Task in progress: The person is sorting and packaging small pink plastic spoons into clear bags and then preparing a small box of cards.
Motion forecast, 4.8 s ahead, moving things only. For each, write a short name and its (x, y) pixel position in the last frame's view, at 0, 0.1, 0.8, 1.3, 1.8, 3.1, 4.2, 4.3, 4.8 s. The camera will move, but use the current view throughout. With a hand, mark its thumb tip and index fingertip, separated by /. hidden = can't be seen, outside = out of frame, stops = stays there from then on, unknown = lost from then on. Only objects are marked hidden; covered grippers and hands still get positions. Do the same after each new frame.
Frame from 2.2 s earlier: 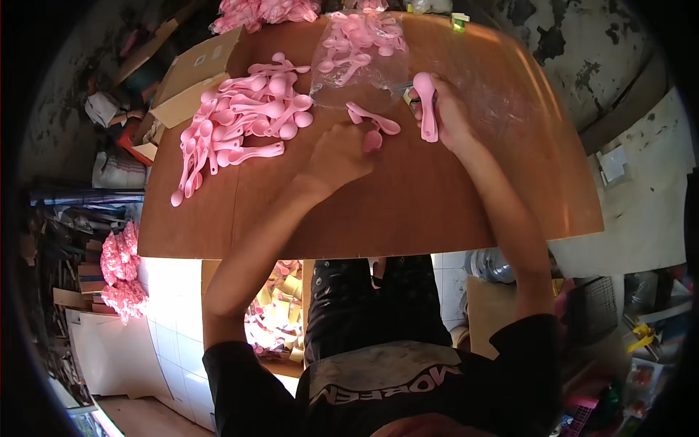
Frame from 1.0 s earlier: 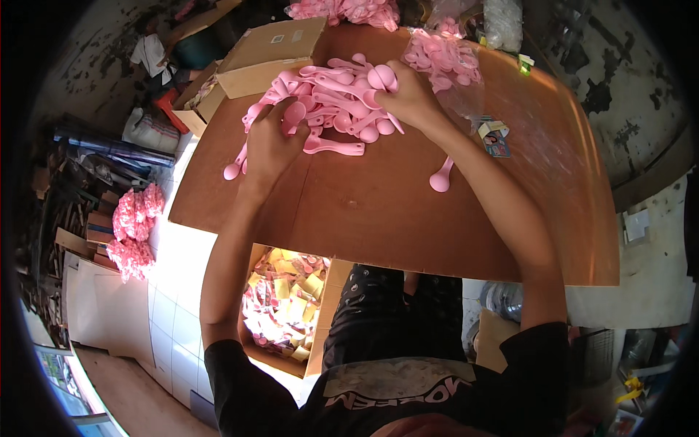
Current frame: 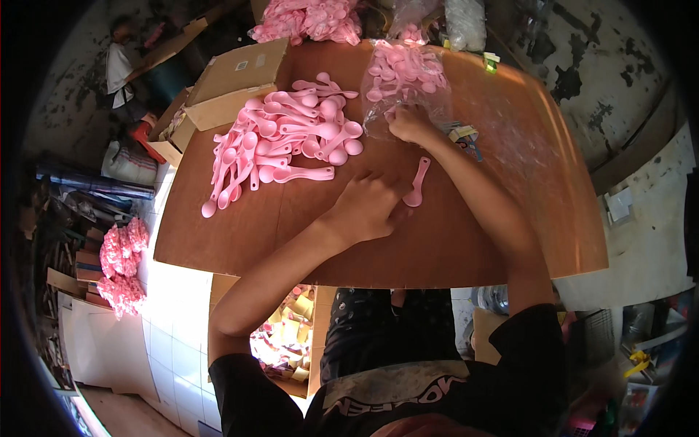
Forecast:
pink plastic spoon: (417, 184) (417, 184) (417, 184) (408, 192) (372, 185) (391, 181) (421, 153) (402, 140) (246, 106)
bunch of pink spoons: hidden hidden (388, 104) (391, 116) (457, 165) (468, 160) (478, 188) (468, 183) (323, 106)
left hand: (401, 212)/(402, 194) (399, 219)/(400, 198) (418, 224)/(420, 195) (387, 227)/(393, 200) (353, 207)/(354, 184) (374, 191)/(379, 178) (418, 181)/(416, 159) (406, 171)/(402, 152) (265, 129)/(250, 117)
right hand: (387, 115)/(394, 99) (371, 103)/(385, 81) (395, 116)/(394, 110) (401, 124)/(400, 111) (457, 162)/(443, 156) (470, 169)/(458, 155) (473, 187)/(468, 182) (464, 181)/(457, 174) (318, 108)/(321, 99)

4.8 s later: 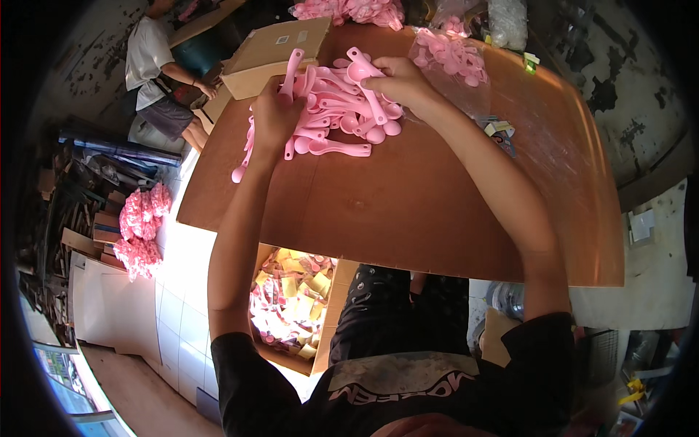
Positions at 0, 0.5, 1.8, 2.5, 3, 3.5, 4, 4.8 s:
clear plastic bag: (450, 71) (450, 71) (445, 77) (427, 73) (447, 79) stops
bunch of pink spoons: (367, 83) (338, 68) hidden hidden hidden hidden hidden hidden
pair of pink spoons: hidden hidden (436, 172) (436, 172) (436, 172) (439, 177) (424, 170) (287, 90)
bunch of pink spoons: hidden hidden hidden hidden (450, 124) (498, 146) (492, 146) (325, 61)
left hand: (307, 100)/(293, 86) (302, 93)/(286, 79) (411, 197)/(411, 170) (404, 203)/(402, 179) (410, 196)/(410, 174) (413, 167)/(450, 153) (406, 177)/(415, 162) (285, 94)/(284, 88)
right hand: (362, 84)/(365, 76) (338, 74)/(341, 54) (424, 97)/(434, 87) (416, 98)/(417, 87) (458, 138)/(450, 123) (508, 147)/(501, 137) (507, 151)/(498, 138) (324, 68)/(318, 69)

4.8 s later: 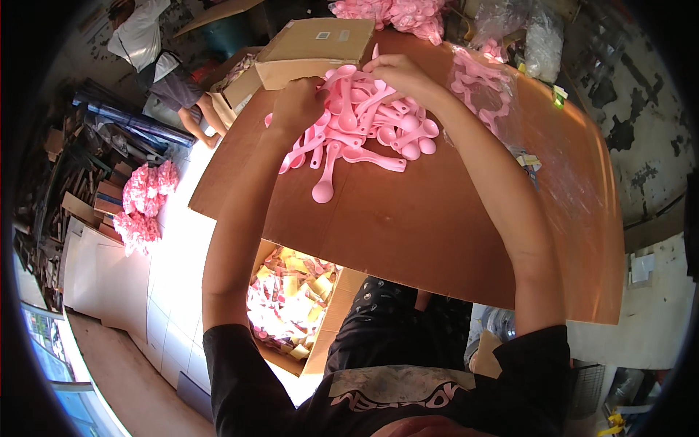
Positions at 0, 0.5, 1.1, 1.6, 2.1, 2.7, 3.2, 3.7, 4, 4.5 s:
bunch of pink spoons: hidden hidden (475, 136) (471, 164) (506, 197) (520, 200) (516, 194) (460, 126) (356, 69) hidden
bunch of pink spoons: hidden hidden hidden hidden (475, 215) (473, 212) (471, 211) (345, 96) (277, 84) (288, 102)
left hand: (325, 92)/(324, 85) (322, 84)/(321, 77) (444, 165)/(454, 151) (445, 225)/(453, 211) (460, 207)/(482, 186) (454, 204)/(469, 193) (440, 203)/(473, 195) (337, 118)/(341, 100) (277, 95)/(272, 96) (271, 97)/(267, 97)
right hand: (370, 72)/(362, 72) (434, 111)/(429, 101) (482, 145)/(486, 133) (472, 183)/(479, 164) (502, 203)/(499, 192) (522, 191)/(515, 177) (521, 194)/(516, 177) (462, 123)/(453, 103) (370, 70)/(356, 60) (468, 114)/(462, 98)

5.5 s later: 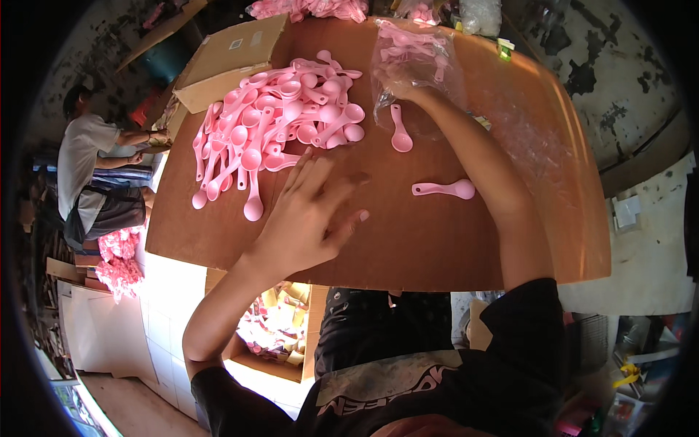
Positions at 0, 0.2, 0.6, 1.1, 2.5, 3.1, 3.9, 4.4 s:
pink plastic spoon: (400, 129) (400, 129) (400, 129) (402, 144) (380, 206) (247, 83) hidden hidden
bunch of pink spoons: hidden hidden hidden (397, 97) (444, 201) (316, 76) (308, 70) hidden
left hand: (358, 209)/(369, 176) (366, 181)/(376, 157) (379, 155)/(391, 142) (409, 155)/(400, 135) (354, 216)/(353, 206) (249, 104)/(240, 102) (236, 111)/(238, 89) (328, 217)/(329, 192)
right hand: (387, 75)/(386, 73) (390, 106)/(387, 103) (391, 74)/(402, 74) (400, 108)/(404, 107) (456, 193)/(446, 188) (300, 80)/(322, 86) (303, 69)/(307, 48) (396, 96)/(402, 75)

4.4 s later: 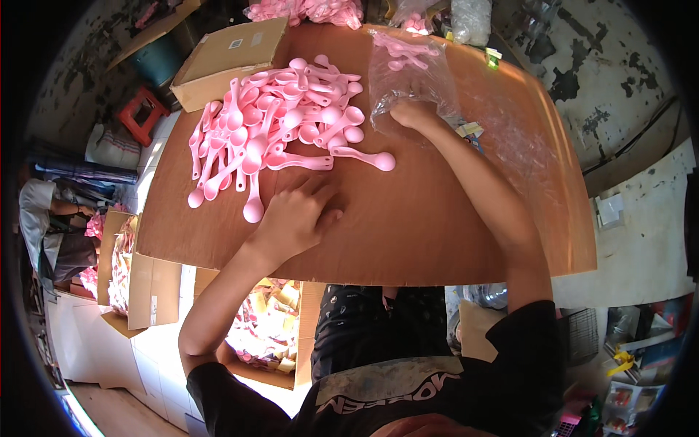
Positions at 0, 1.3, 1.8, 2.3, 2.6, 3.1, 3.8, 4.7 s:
clear plastic bag: (413, 82) (424, 103) (422, 106) stops
bunch of pink spoons: hidden (398, 97) (429, 139) (458, 204) (455, 206) (480, 174) (317, 131) (327, 133)
pair of pink spoons: hidden hidden hidden (434, 225) (433, 245) (407, 221) (218, 150) hidden
left hand: (333, 216)/(335, 192) (340, 228)/(333, 190) (338, 223)/(333, 189) (443, 241)/(428, 197) (446, 254)/(444, 236) (397, 248)/(399, 238) (223, 172)/(218, 161) (213, 152)/(197, 142)
right hand: (394, 102)/(400, 82) (395, 87)/(405, 81) (419, 134)/(422, 121) (466, 179)/(452, 177) (461, 197)/(451, 188) (488, 169)/(484, 156) (308, 132)/(314, 109) (455, 184)/(451, 175)

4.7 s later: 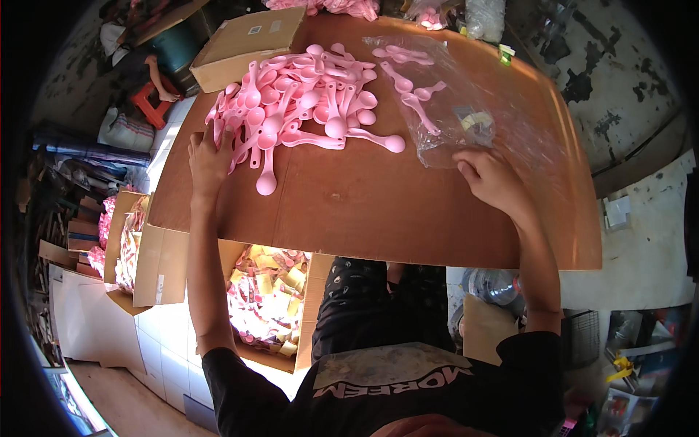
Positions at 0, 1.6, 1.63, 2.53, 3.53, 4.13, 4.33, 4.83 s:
bunch of pink spoons: (413, 98) (438, 144) (433, 144) (497, 177) (401, 183) (391, 192) (400, 201) (353, 179)
pink plastic spoon: hidden (467, 139) (467, 139) (467, 139) (466, 177) (378, 192) hidden hidden
pink plastic spoon: hidden (494, 212) (494, 212) (494, 212) (504, 175) (437, 187) (433, 185) (363, 162)
left hand: (229, 131)/(214, 121) (430, 96)/(415, 91) (419, 92)/(405, 86) (458, 175)/(472, 152) (414, 211)/(408, 194) (417, 210)/(416, 206) (423, 211)/(423, 201) (384, 194)/(382, 186)
right hand: (458, 167)/(455, 158) (445, 175)/(432, 164) (445, 176)/(430, 166) (509, 180)/(501, 153) (481, 191)/(479, 191) (428, 191)/(415, 166) (418, 187)/(409, 150) (420, 115)/(422, 98)

